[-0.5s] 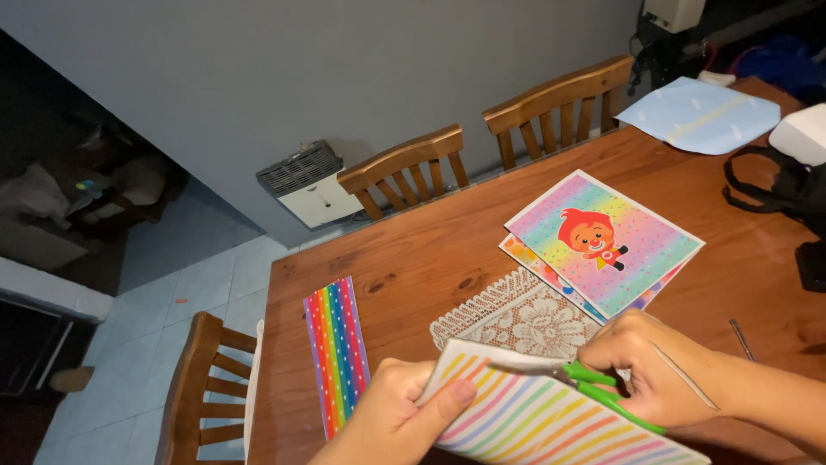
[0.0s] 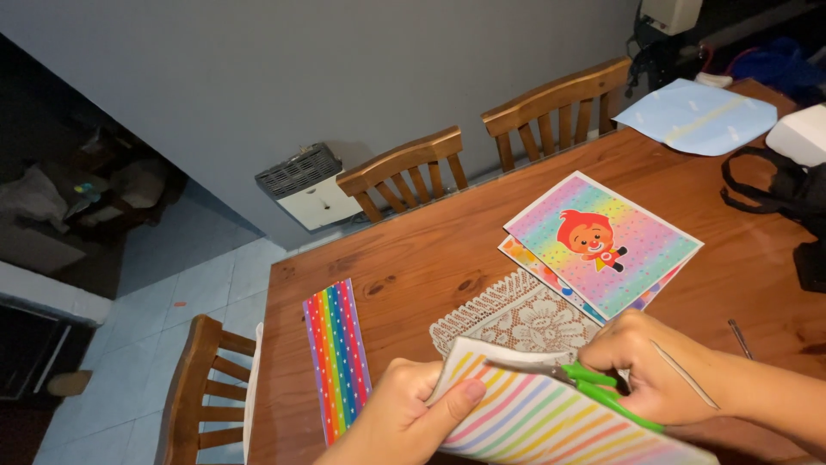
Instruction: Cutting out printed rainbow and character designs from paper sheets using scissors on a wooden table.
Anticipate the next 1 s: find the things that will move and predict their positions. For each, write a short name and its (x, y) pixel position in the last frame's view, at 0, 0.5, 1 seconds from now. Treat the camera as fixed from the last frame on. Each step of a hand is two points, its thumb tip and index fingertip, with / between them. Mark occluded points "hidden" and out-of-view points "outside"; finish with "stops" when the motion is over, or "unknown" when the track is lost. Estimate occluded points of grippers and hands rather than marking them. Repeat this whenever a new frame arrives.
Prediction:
left hand: (481, 387)/(441, 415) (491, 391)/(440, 413) (503, 395)/(484, 413)
right hand: (577, 383)/(626, 380) (579, 380)/(615, 382) (565, 385)/(609, 381)

